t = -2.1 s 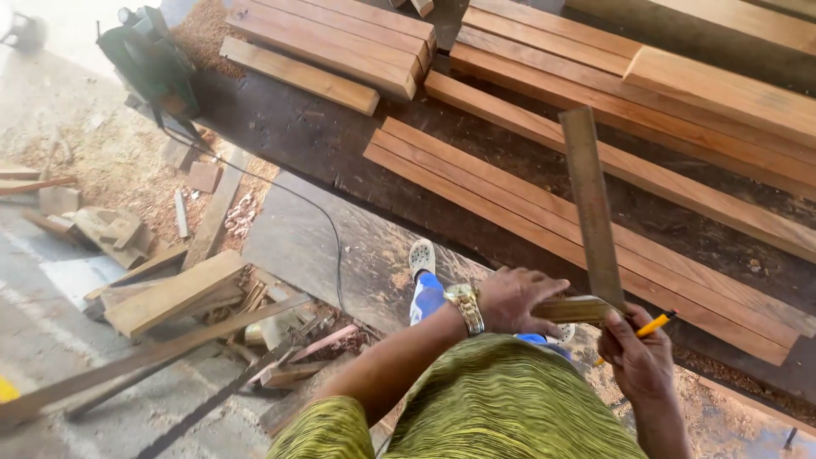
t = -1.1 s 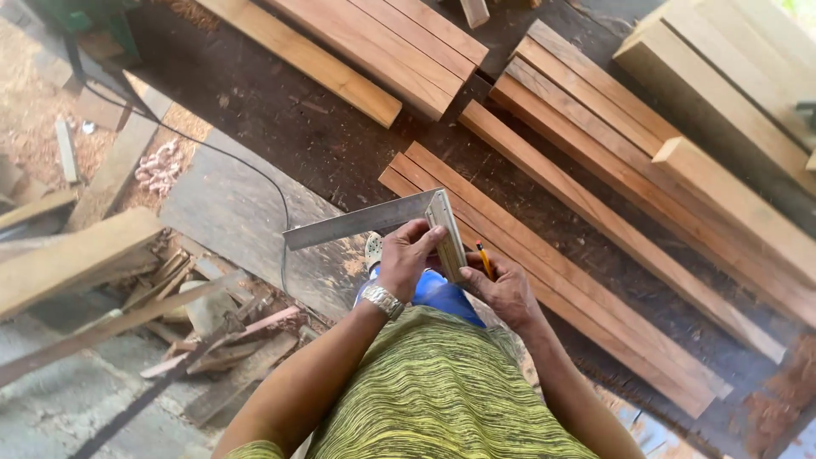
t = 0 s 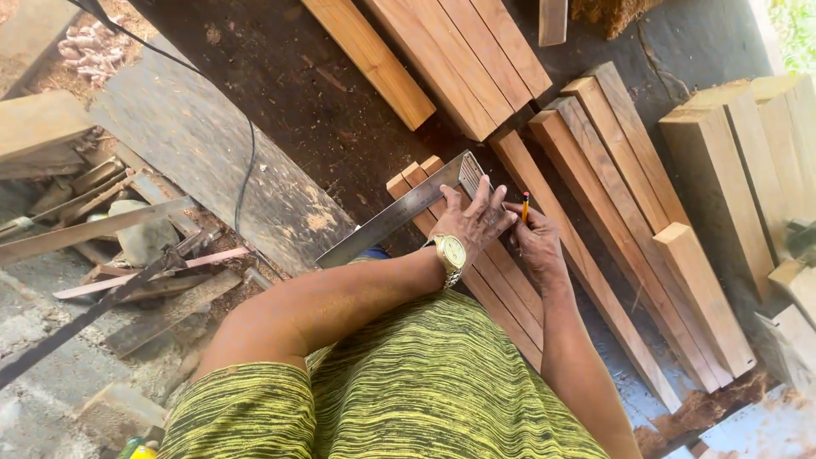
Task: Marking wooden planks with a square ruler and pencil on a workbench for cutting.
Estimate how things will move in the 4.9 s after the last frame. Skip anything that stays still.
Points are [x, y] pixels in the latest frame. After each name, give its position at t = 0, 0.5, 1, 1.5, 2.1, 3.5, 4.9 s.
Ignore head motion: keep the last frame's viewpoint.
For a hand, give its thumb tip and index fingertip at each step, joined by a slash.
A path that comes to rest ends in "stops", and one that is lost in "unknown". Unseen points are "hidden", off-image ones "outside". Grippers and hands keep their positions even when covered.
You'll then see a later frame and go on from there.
yellow pencil: [524, 212] [523, 218] [530, 220] [534, 224] [535, 225] [536, 223] [585, 191]
right hand: [512, 216]/[503, 208] [511, 226]/[508, 214] [512, 226]/[511, 214] [515, 227]/[515, 217] [516, 228]/[517, 218] [517, 225]/[517, 216] [567, 201]/[566, 207]

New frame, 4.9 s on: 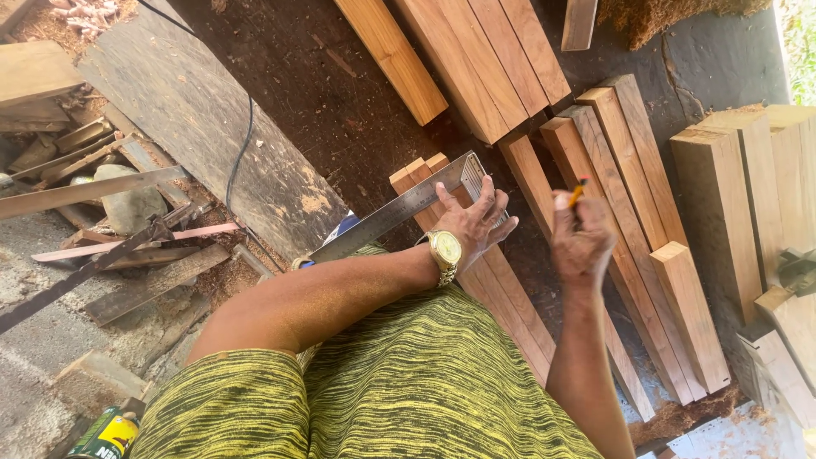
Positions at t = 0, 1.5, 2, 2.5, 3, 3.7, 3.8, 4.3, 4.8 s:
metal try square: [408, 204] [403, 211] [411, 207] [407, 211] [410, 208] [422, 201] [424, 200] [431, 182] [399, 201]
yellow pencil: [575, 195] [448, 169] [496, 140] [431, 179] [484, 151] [516, 172] [518, 171] [521, 169] [443, 219]
left hand: [463, 248]/[515, 215] [481, 242]/[513, 219] [478, 244]/[517, 223] [495, 241]/[520, 214] [477, 250]/[520, 222] [480, 243]/[513, 221] [479, 243]/[512, 220] [493, 256]/[517, 233] [336, 154]/[345, 164]
right hand: [556, 204]/[555, 209] [435, 177]/[437, 170] [485, 144]/[487, 140] [424, 185]/[422, 179] [474, 157]/[474, 151] [508, 181]/[501, 175] [507, 182]/[499, 176] [501, 182]/[498, 171] [428, 217]/[425, 199]

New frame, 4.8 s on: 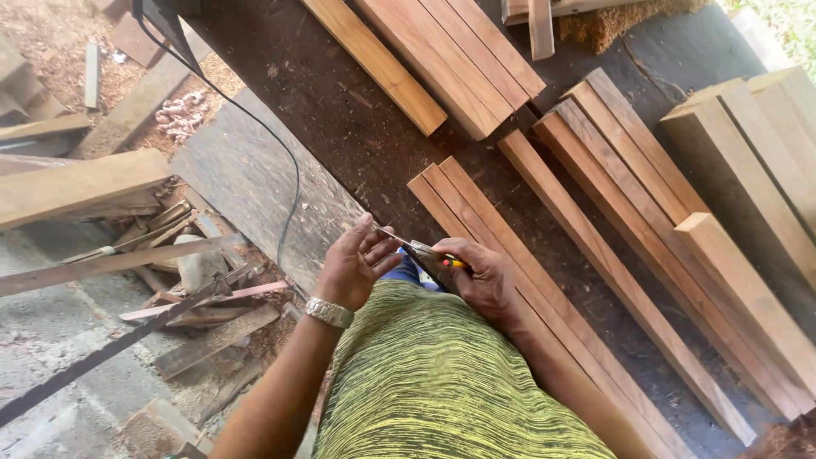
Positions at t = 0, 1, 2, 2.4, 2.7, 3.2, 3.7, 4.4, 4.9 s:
metal try square: [405, 242] [271, 52] [273, 35] [304, 49] stops
yellow pencil: [454, 264] [462, 215] [459, 193] [525, 305] [526, 307] [522, 294] [500, 273] [492, 264] hidden
yellowish wooden plank with a dark end: [376, 64] [376, 64] [395, 106] [580, 168] [595, 162] [585, 153] [619, 198] [623, 298] [615, 314]
left hand: [364, 218]/[372, 227] [263, 63]/[289, 67] [305, 66]/[278, 38] [380, 101]/[380, 63] [574, 236]/[603, 199] [558, 230]/[588, 196] [547, 253]/[561, 208] [516, 268]/[567, 249] [511, 278]/[565, 253]
right hand: [442, 264]/[437, 248] [447, 206]/[456, 197] [439, 204]/[470, 187] [490, 282]/[520, 273] [496, 282]/[523, 273] [502, 287]/[511, 265] [473, 260]/[492, 249] [474, 244]/[483, 238] [492, 247]/[497, 235]

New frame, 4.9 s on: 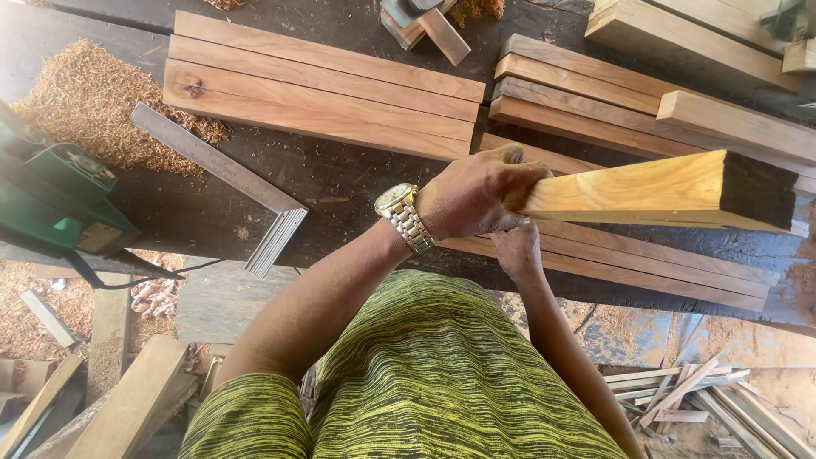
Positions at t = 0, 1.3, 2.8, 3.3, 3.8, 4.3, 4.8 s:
yellow pencil: hidden hidden hidden [518, 231] [531, 235] [525, 237] [535, 237]
yellowish wooden plank with a dark end: [637, 191] [639, 214] [527, 228] [504, 228] [519, 231] [519, 231] [528, 228]
left hand: [526, 227]/[552, 176] [522, 216]/[540, 190] [513, 225]/[546, 188] [512, 232]/[555, 196] [488, 222]/[541, 194] [497, 231]/[546, 197] [492, 226]/[548, 196]
right hand: [497, 212]/[494, 201] [487, 226]/[492, 221] [506, 226]/[505, 220] [508, 217]/[504, 228] [482, 249]/[506, 212] [512, 216]/[503, 219] [516, 224]/[509, 215]

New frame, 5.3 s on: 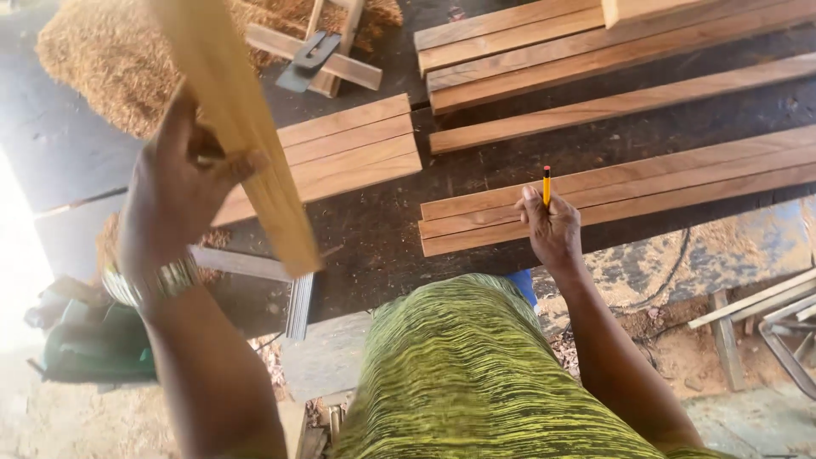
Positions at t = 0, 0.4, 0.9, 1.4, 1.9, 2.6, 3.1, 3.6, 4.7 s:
metal try square: [249, 265] [249, 265] [249, 265] [234, 263] [218, 218] [364, 218] [371, 216] stops
yellow pencil: [546, 187] [530, 193] [544, 188] [540, 191] [561, 204] [519, 236] [509, 238] [504, 238] [487, 241]
yellowish wooden plank with a dark end: [240, 121] [292, 142] [280, 145] stops
left hand: [259, 145]/[209, 66] [286, 153]/[291, 121] [242, 188]/[222, 187] [257, 257]/[224, 277] [256, 259]/[236, 240] [352, 233]/[356, 202] [358, 230]/[363, 199] stops
right hand: [526, 189]/[520, 209] [512, 199]/[512, 205] [519, 196]/[522, 200] [520, 197]/[524, 204] [535, 198]/[519, 207] [490, 223]/[486, 219] [483, 226]/[479, 216] [477, 226]/[474, 216] [463, 228]/[464, 215]

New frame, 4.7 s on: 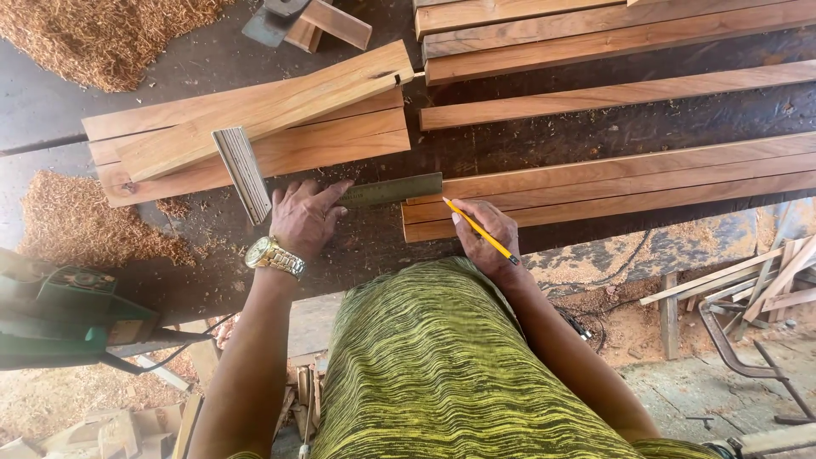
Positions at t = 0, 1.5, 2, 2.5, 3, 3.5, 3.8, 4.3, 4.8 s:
yellow pencil: [479, 229] [470, 227] [467, 216] [469, 213] [467, 216] stops
right hand: [456, 215]/[457, 201] [449, 213]/[448, 199] [443, 204]/[449, 199] [441, 202]/[454, 204] [439, 203]/[449, 204] [439, 205]/[444, 201] stops

